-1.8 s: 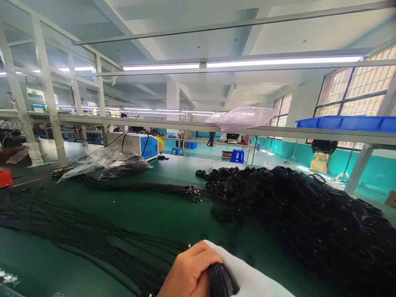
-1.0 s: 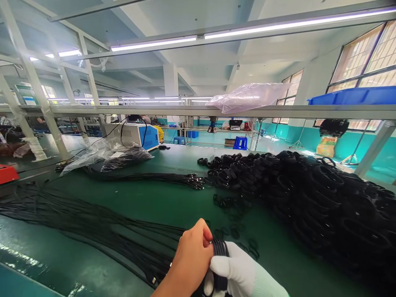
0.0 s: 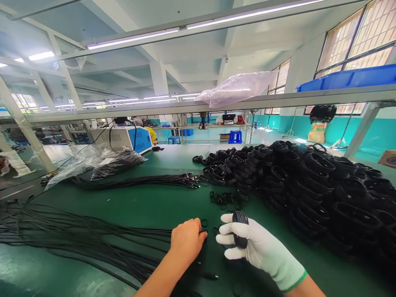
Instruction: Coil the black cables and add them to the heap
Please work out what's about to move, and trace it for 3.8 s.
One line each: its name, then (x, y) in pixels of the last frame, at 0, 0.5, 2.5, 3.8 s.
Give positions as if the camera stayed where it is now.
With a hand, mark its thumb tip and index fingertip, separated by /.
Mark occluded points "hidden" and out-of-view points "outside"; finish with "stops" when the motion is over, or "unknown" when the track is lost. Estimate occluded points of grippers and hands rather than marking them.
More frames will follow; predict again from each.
black cable: (240, 229) (242, 229) (221, 251) (221, 254)
left hand: (202, 235)/(203, 237) (204, 243)/(206, 239) (218, 280)/(223, 247) (207, 239)/(221, 235)

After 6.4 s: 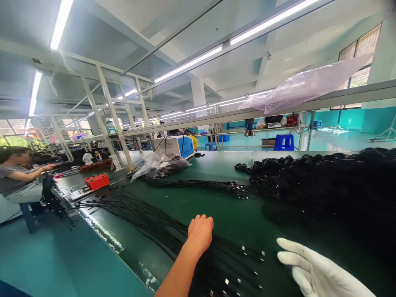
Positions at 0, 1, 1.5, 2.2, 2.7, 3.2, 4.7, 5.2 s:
black cable: hidden (203, 218) (191, 215) stops
black cable: hidden hidden hidden hidden (197, 232) (208, 212) (390, 246) (319, 270)
left hand: (215, 229)/(213, 227) (210, 217)/(209, 212) (216, 228)/(215, 225) (247, 243)/(252, 241) (197, 235)/(200, 235) (208, 212)/(213, 214) unknown

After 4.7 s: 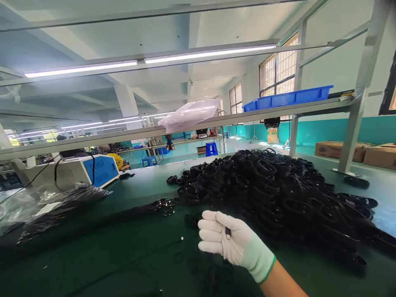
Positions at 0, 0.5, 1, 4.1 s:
black cable: (228, 232) (197, 280) (194, 286) (196, 286)
right hand: (218, 213)/(222, 223) (198, 289)/(185, 296) (188, 277)/(189, 289) (183, 276)/(178, 263)

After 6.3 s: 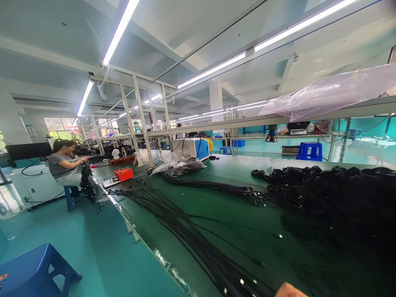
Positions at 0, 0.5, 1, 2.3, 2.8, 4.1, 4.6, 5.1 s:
black cable: hidden outside outside (320, 296) (319, 291) (363, 279) (353, 277) (326, 287)
small black elastic band: hidden hidden hidden hidden (286, 240) (317, 265) hidden hidden

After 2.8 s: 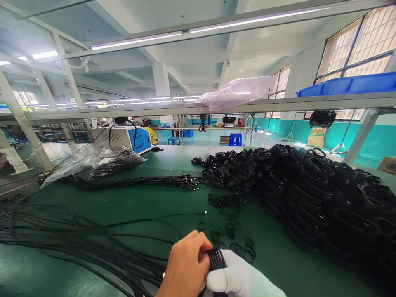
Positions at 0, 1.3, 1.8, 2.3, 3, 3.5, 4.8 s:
black cable: (217, 264) (240, 241) (237, 240) (222, 257) (235, 248) (224, 258) (216, 250)
small black elastic band: (202, 226) (218, 241) hidden hidden hidden hidden hidden
left hand: (201, 256)/(210, 258) (218, 238)/(211, 248) (205, 275)/(216, 279) (217, 287)/(223, 251) (212, 238)/(217, 228) (208, 244)/(224, 241) (213, 247)/(210, 254)
right hand: (209, 288)/(203, 285) (237, 244)/(224, 235) (225, 259)/(219, 235) unknown

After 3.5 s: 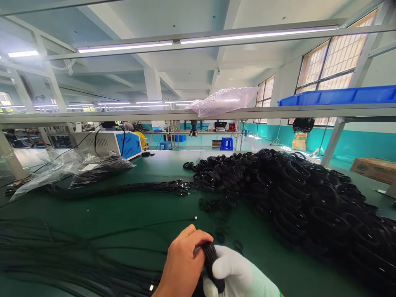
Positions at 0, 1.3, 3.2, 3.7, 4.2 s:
black cable: (212, 264) (204, 257) hidden hidden hidden
black cable: hidden hidden (109, 236) (130, 188) (189, 266)
left hand: (197, 251)/(213, 246) (201, 254)/(199, 261) (105, 240)/(115, 236) (125, 191)/(131, 188) (188, 255)/(195, 247)
right hand: (213, 264)/(198, 264) (203, 277)/(198, 254) unknown

